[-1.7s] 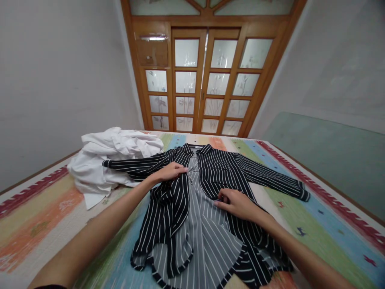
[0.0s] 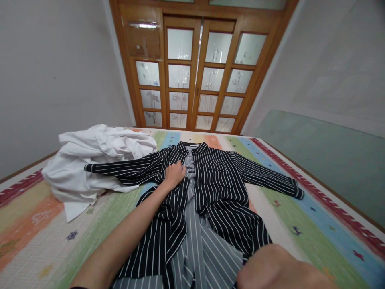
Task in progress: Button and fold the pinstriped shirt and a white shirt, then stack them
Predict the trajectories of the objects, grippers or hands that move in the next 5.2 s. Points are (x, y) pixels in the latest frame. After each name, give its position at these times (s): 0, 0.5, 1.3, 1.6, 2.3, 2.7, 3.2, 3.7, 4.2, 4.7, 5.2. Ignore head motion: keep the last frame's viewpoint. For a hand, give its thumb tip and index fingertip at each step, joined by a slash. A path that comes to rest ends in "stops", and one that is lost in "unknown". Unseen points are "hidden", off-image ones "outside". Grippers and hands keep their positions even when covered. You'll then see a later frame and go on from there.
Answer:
black pinstriped shirt: (192, 189) (192, 188) (193, 188) (192, 187) (191, 184) stops
left hand: (182, 167)/(180, 166) (183, 166)/(180, 165) (190, 156)/(188, 158) (188, 156)/(186, 154) (186, 152)/(186, 151) (189, 151)/(189, 151) (191, 147)/(193, 147) (192, 149)/(194, 149) stops

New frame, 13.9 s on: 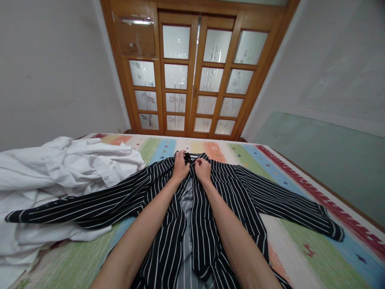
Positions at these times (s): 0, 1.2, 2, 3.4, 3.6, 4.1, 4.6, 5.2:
left hand: (188, 163)/(188, 153) (186, 179)/(189, 175) (187, 179)/(188, 179) (189, 177)/(190, 179) (189, 178)/(191, 180) (190, 176)/(190, 178) stops
right hand: (197, 162)/(194, 162) (198, 167)/(192, 165) (197, 174)/(195, 178) (196, 173)/(193, 176) stops

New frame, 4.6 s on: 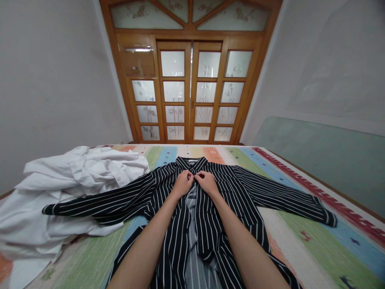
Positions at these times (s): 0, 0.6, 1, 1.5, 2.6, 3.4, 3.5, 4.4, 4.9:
left hand: (192, 176)/(192, 179) (192, 176)/(193, 178) (192, 175)/(194, 177) (191, 176)/(193, 176) (191, 177)/(192, 180) (191, 178)/(191, 180) (191, 178)/(191, 178) (187, 178)/(189, 176) (174, 172)/(173, 173)

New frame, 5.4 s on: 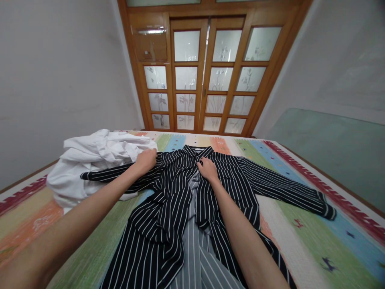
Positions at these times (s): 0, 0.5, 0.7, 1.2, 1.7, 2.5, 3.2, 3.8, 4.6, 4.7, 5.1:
black pinstriped shirt: (194, 196) (194, 195) (194, 194) (198, 193) (200, 190) (200, 190) (199, 191) (196, 199) (197, 206) (198, 205) (197, 209)
left hand: (155, 156)/(154, 155) (158, 145)/(161, 144) (178, 158)/(177, 157) (190, 164)/(185, 159) (190, 156)/(186, 150) (190, 153)/(189, 149) (186, 166)/(186, 162) outside/(171, 228) (127, 223)/(127, 227) (125, 233)/(124, 238) (153, 230)/(145, 230)
right hand: (199, 162)/(198, 160) (197, 163)/(198, 160) (198, 163)/(199, 158) (200, 160)/(203, 155) (203, 159)/(206, 154) (203, 159)/(205, 155) (211, 160)/(205, 157) (244, 270)/(228, 221) (364, 265)/(351, 256) unknown

